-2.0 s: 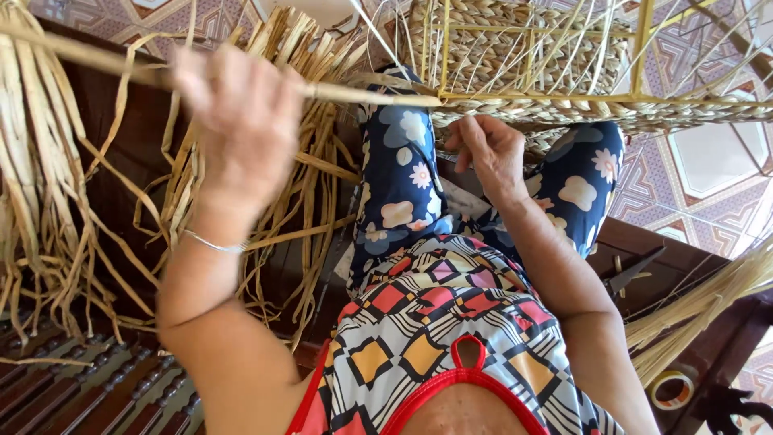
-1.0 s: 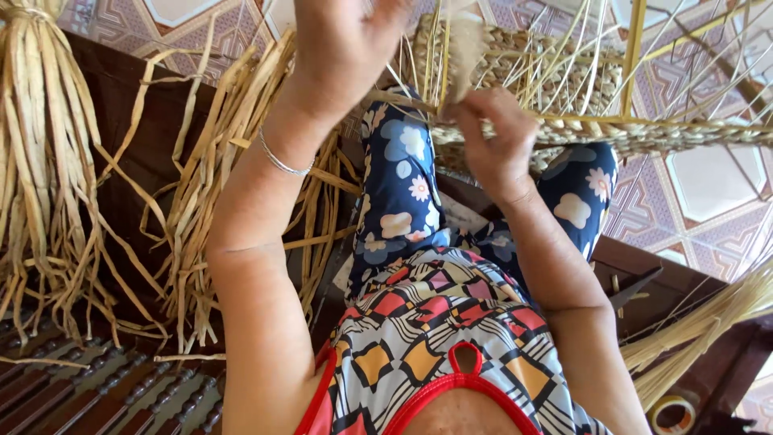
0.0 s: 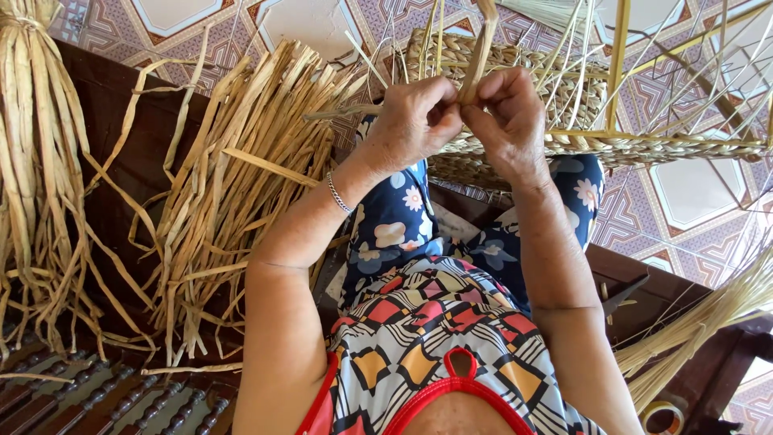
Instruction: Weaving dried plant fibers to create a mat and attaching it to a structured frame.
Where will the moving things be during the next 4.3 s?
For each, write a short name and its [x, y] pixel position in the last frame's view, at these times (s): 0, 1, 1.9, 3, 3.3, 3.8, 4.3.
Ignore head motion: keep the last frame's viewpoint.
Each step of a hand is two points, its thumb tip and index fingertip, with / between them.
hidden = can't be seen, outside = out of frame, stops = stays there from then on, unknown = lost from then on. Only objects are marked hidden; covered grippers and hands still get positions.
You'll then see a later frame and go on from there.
long dried fiber strand: [481, 51] [486, 28] [572, 28] [577, 28] [567, 43] [448, 45] [270, 128]
yellow frame with woven fiber panel: [586, 127] [594, 127] [569, 134] [583, 126] [578, 126] [586, 108] [569, 117]
left hand: [457, 107]/[448, 107] [469, 134]/[453, 130] [459, 138]/[443, 145] [462, 130]/[444, 138] [456, 126]/[438, 138] [433, 86]/[442, 82] [423, 136]/[422, 133]
right hand: [466, 110]/[486, 91] [505, 103]/[510, 63] outside [631, 64]/[631, 58] [610, 39]/[610, 21] [486, 117]/[482, 84] [408, 96]/[414, 93]

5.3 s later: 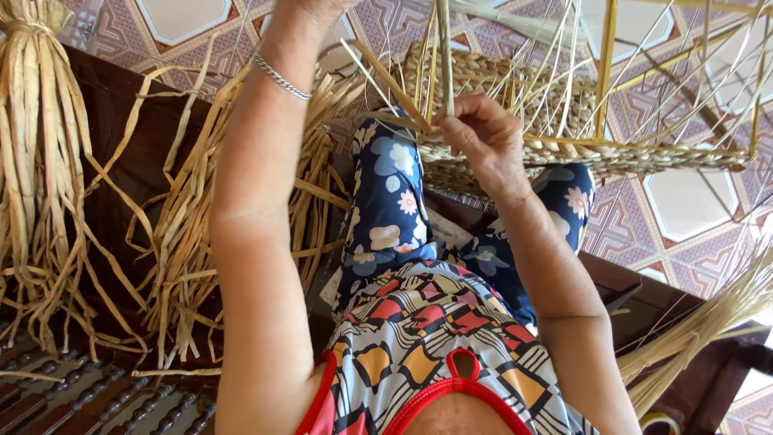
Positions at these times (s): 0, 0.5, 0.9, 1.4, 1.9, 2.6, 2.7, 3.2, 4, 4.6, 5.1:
long dried fiber strand: [444, 54] [399, 82] [403, 84] [410, 101] [413, 108] [443, 158] [447, 171] [431, 156] [454, 193] [452, 188] [458, 195]
right hand: [446, 124]/[445, 121] [460, 165]/[455, 151] [446, 169]/[448, 135] [445, 167]/[449, 133] [440, 172]/[447, 142] [465, 227]/[464, 222] [476, 247]/[474, 241] [433, 171]/[436, 174] [473, 193]/[477, 183] [457, 159]/[457, 152] [452, 146]/[453, 133]

